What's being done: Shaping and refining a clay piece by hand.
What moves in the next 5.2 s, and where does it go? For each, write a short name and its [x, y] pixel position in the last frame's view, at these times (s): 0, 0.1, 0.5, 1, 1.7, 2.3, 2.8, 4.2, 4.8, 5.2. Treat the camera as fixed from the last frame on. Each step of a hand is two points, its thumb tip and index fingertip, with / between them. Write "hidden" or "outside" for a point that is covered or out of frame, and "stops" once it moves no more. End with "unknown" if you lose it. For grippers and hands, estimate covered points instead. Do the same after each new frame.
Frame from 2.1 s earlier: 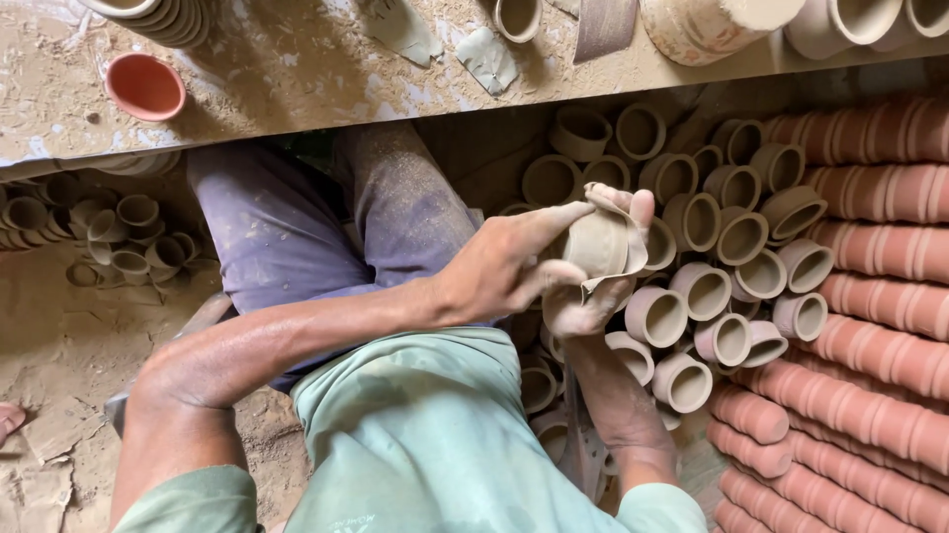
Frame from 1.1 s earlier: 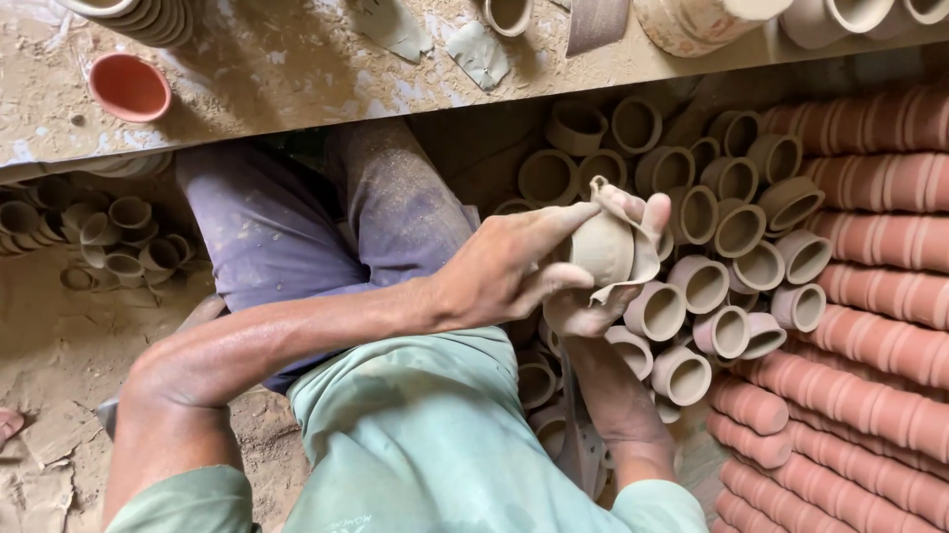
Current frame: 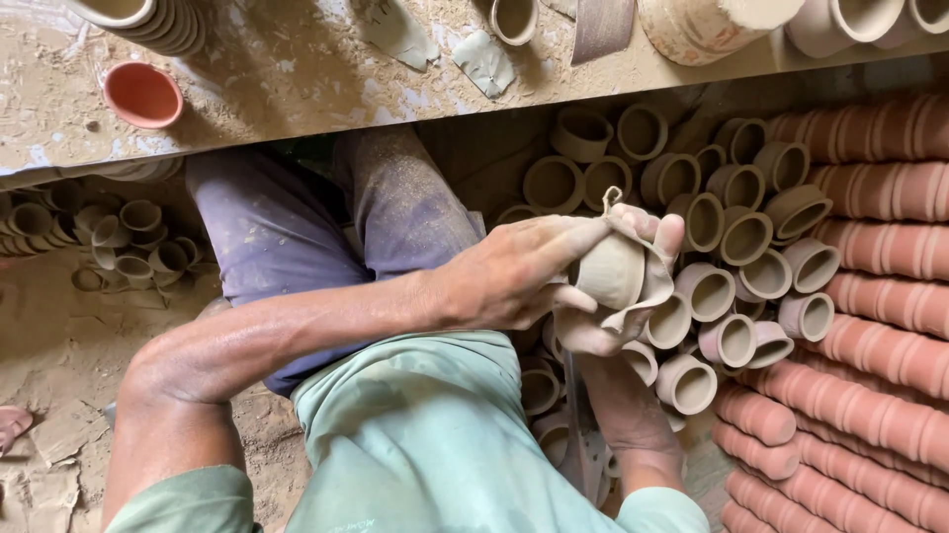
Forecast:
small ribbed clay cup: [609, 269] [609, 266] [624, 227] [621, 235] [583, 164] [545, 161] [552, 173] [564, 171] [563, 194] [560, 187]
large pale sandpaper piece: [649, 271] [646, 263] [674, 220] [658, 236] [618, 196] [629, 180] [599, 210] [576, 231] [610, 174] [596, 152]
left hand: [590, 304]/[610, 216] [572, 289]/[612, 223] [589, 263]/[624, 194] [606, 275]/[618, 187] [571, 210]/[589, 127] [533, 159]/[546, 146] [526, 172]/[545, 188] [550, 209]/[564, 179] [547, 219]/[569, 206] [543, 228]/[570, 208]
right hand: [669, 253]/[632, 222] [613, 239]/[621, 206] [678, 260]/[693, 172] [654, 284]/[679, 184] [694, 232]/[625, 139] [650, 201]/[663, 146] [611, 232]/[627, 159] [570, 238]/[612, 190] [607, 195]/[613, 122] [641, 161]/[599, 135]

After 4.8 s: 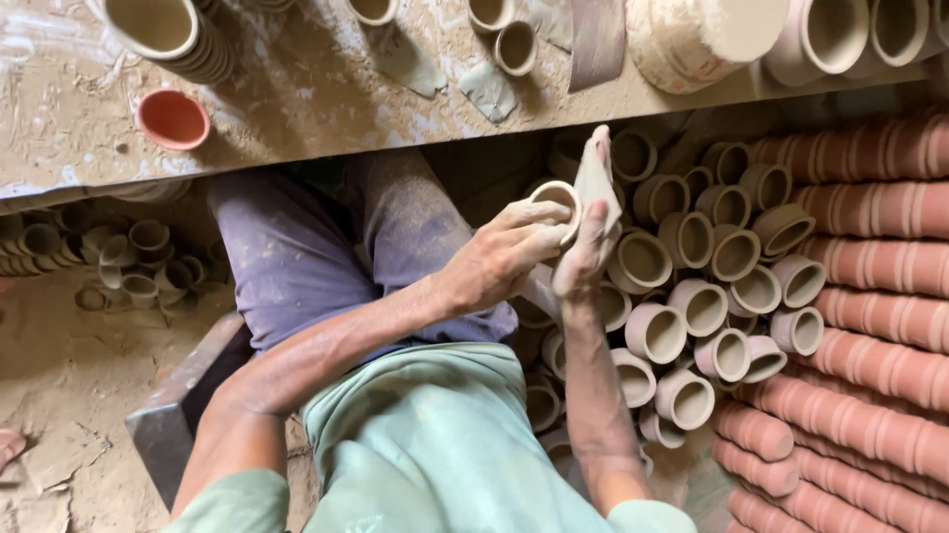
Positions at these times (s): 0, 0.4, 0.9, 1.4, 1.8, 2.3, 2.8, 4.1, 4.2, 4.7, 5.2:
small ribbed clay cup: [553, 212] [550, 206] [535, 191] [538, 194] [538, 190] [535, 194] [545, 193] [538, 182] [535, 177] [533, 170] [522, 143]
large pale sandpaper piece: [596, 192] [582, 172] [601, 214] [572, 186] [580, 175] [572, 192] [576, 199] [569, 213] [586, 205] [576, 177] [545, 190]
left hand: [539, 236]/[560, 223] [535, 245]/[561, 225] [517, 209]/[539, 200] [531, 222]/[545, 209] [535, 218]/[545, 207] [509, 196]/[538, 198] [538, 215]/[534, 223] [525, 208]/[541, 185] [525, 211]/[539, 183] [530, 209]/[545, 188] [523, 181]/[534, 173]
right hand: [595, 211]/[597, 145] [624, 180]/[584, 157] [610, 229]/[635, 170] [564, 210]/[573, 138] [579, 197]/[590, 126] [598, 204]/[572, 143] [562, 221]/[584, 145] [571, 236]/[601, 166] [606, 231]/[624, 165] [569, 206]/[572, 143] [535, 206]/[551, 148]

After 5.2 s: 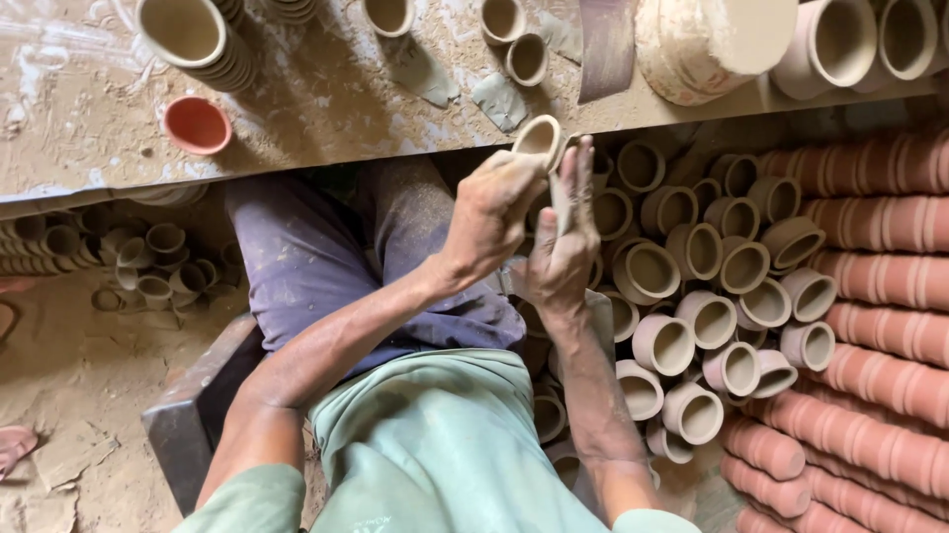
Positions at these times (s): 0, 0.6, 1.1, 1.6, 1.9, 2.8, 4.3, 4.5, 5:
small ribbed clay cup: [540, 145] [550, 155] [545, 149] [552, 164] [572, 182] [545, 138] [550, 162] [553, 160] [544, 156]
large pale sandpaper piece: [562, 192] [570, 209] [571, 182] [593, 162] [587, 176] [573, 180] [603, 203] [579, 211] [586, 172]
left hand: [540, 184]/[551, 175] [534, 175]/[551, 152] [541, 179]/[555, 161] [552, 193]/[564, 172] [546, 191]/[567, 176] [549, 185]/[560, 171] [532, 184]/[551, 172] [538, 190]/[555, 167] [550, 201]/[560, 192]
right hand: [551, 208]/[570, 151] [562, 235]/[603, 179] [557, 208]/[580, 146] [584, 192]/[608, 129] [628, 182]/[590, 141] [560, 211]/[589, 143] [620, 230]/[622, 179] [566, 238]/[611, 190] [571, 217]/[591, 145]

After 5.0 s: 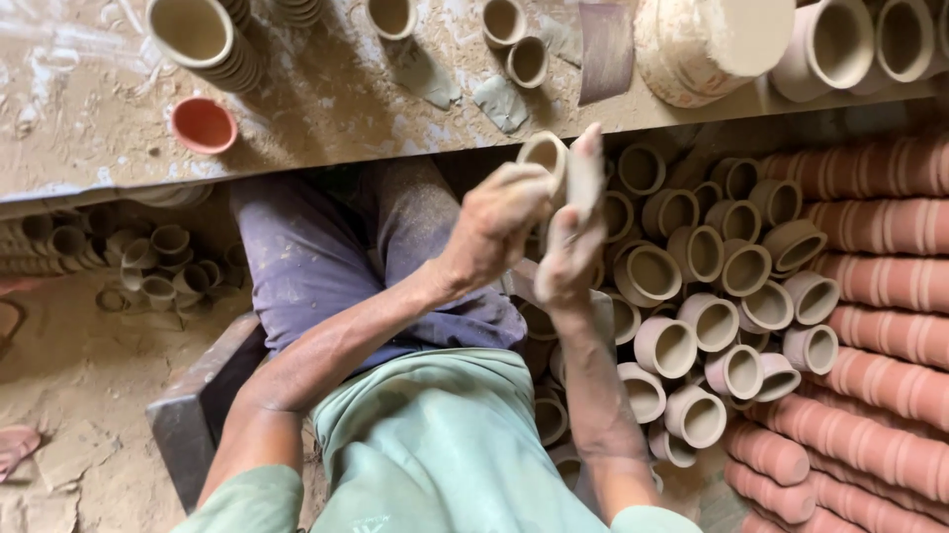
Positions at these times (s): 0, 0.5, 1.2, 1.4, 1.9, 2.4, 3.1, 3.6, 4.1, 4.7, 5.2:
small ribbed clay cup: [543, 163] [538, 191] [543, 180] [541, 159] [538, 186] [544, 186] [536, 181] [549, 193] [556, 222] [530, 198] [543, 191]
large pale sandpaper piece: [583, 178] [594, 195] [572, 189] [551, 217] [591, 206] [575, 194] [582, 197] [574, 217] [579, 196] [580, 213] [572, 217]
left hand: [548, 206]/[558, 198] [525, 209]/[543, 202] [536, 216]/[543, 211] [531, 199]/[539, 189] [523, 202]/[542, 191] [544, 222]/[556, 203] [517, 203]/[536, 185] [535, 223]/[559, 208] [538, 247]/[548, 238] [505, 176]/[533, 182] [535, 211]/[551, 200]
right hand: [568, 221]/[587, 153] [614, 211]/[595, 161] [562, 222]/[573, 155] [531, 240]/[551, 182] [617, 215]/[600, 172] [565, 215]/[582, 154] [627, 206]/[593, 176] [614, 206]/[559, 187] [626, 196]/[575, 169] [617, 224]/[595, 195] [609, 219]/[568, 185]

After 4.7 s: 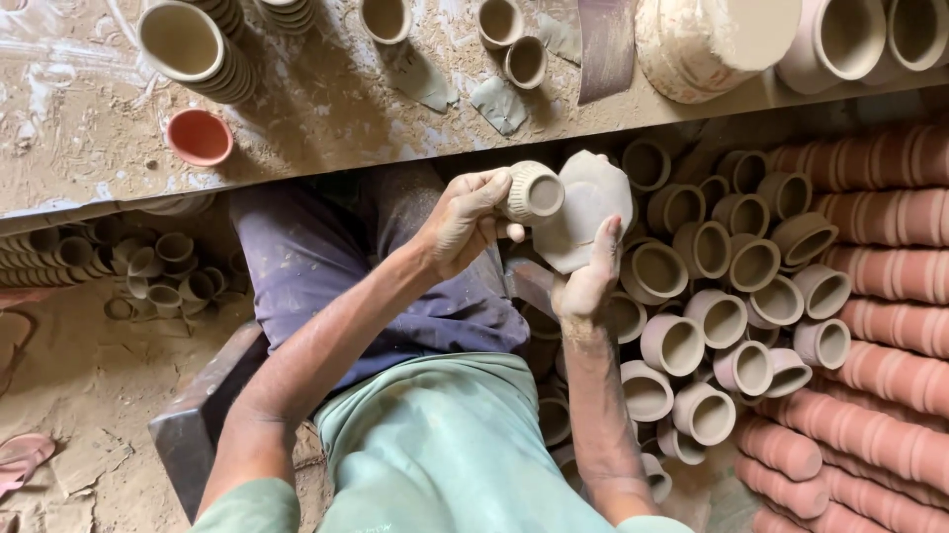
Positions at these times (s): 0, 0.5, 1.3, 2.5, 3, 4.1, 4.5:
small ribbed clay cup: [532, 194] [545, 187] [544, 195] [578, 218] [584, 207] [516, 161] outside
large pale sandpaper piece: [584, 209] [576, 214] [577, 191] [587, 174] [633, 187] [609, 227] [600, 237]
left hand: [505, 172]/[535, 178] [537, 208]/[554, 196] [539, 229]/[554, 216] [556, 245]/[586, 226] [547, 213]/[564, 221] [500, 165]/[519, 156] outside
right hand: [623, 220]/[600, 189] [613, 216]/[572, 179] [565, 223]/[583, 160] [645, 179]/[599, 138] [678, 202]/[640, 164] [659, 231]/[628, 199] [654, 242]/[623, 209]

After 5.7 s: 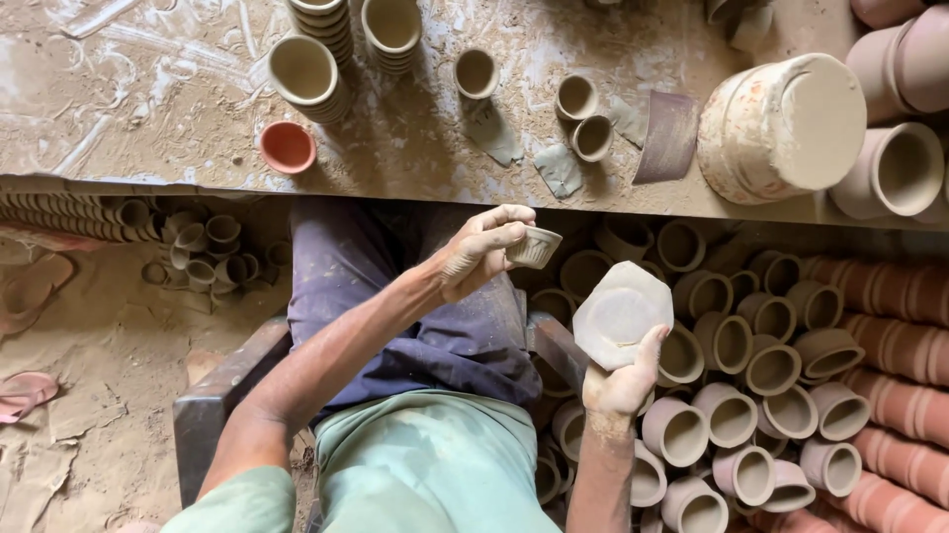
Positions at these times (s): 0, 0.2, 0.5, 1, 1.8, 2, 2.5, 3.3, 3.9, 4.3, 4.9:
large pale sandpaper piece: [623, 314] [625, 314] [622, 305] [627, 234] [628, 158] stops
small ribbed clay cup: [532, 247] [521, 256] [501, 254] [503, 255] [483, 239] [487, 241] [493, 234] [503, 250] [514, 242] [521, 239] [527, 238]
small grey-green sandpaper scrap: [558, 169] [558, 169] [558, 169] [558, 169] [548, 171] [551, 168] [591, 216] [560, 244] [534, 268] [541, 274] [550, 282]
left hand: [520, 229]/[531, 219] [509, 231]/[535, 217] [491, 207]/[532, 241] [497, 206]/[529, 248] [472, 189]/[507, 230] [474, 187]/[511, 231] [480, 189]/[514, 226] [505, 211]/[518, 242] [520, 212]/[530, 237] [520, 202]/[534, 226] [518, 209]/[540, 213]
right hand: [671, 330]/[649, 294] [672, 331]/[651, 296] [651, 330]/[635, 295] [651, 226]/[648, 217] [568, 171]/[546, 150] [561, 161]/[545, 142] [594, 215]/[601, 223] [488, 294]/[482, 273] [493, 274]/[495, 253] [533, 262]/[511, 257] [535, 264]/[519, 271]

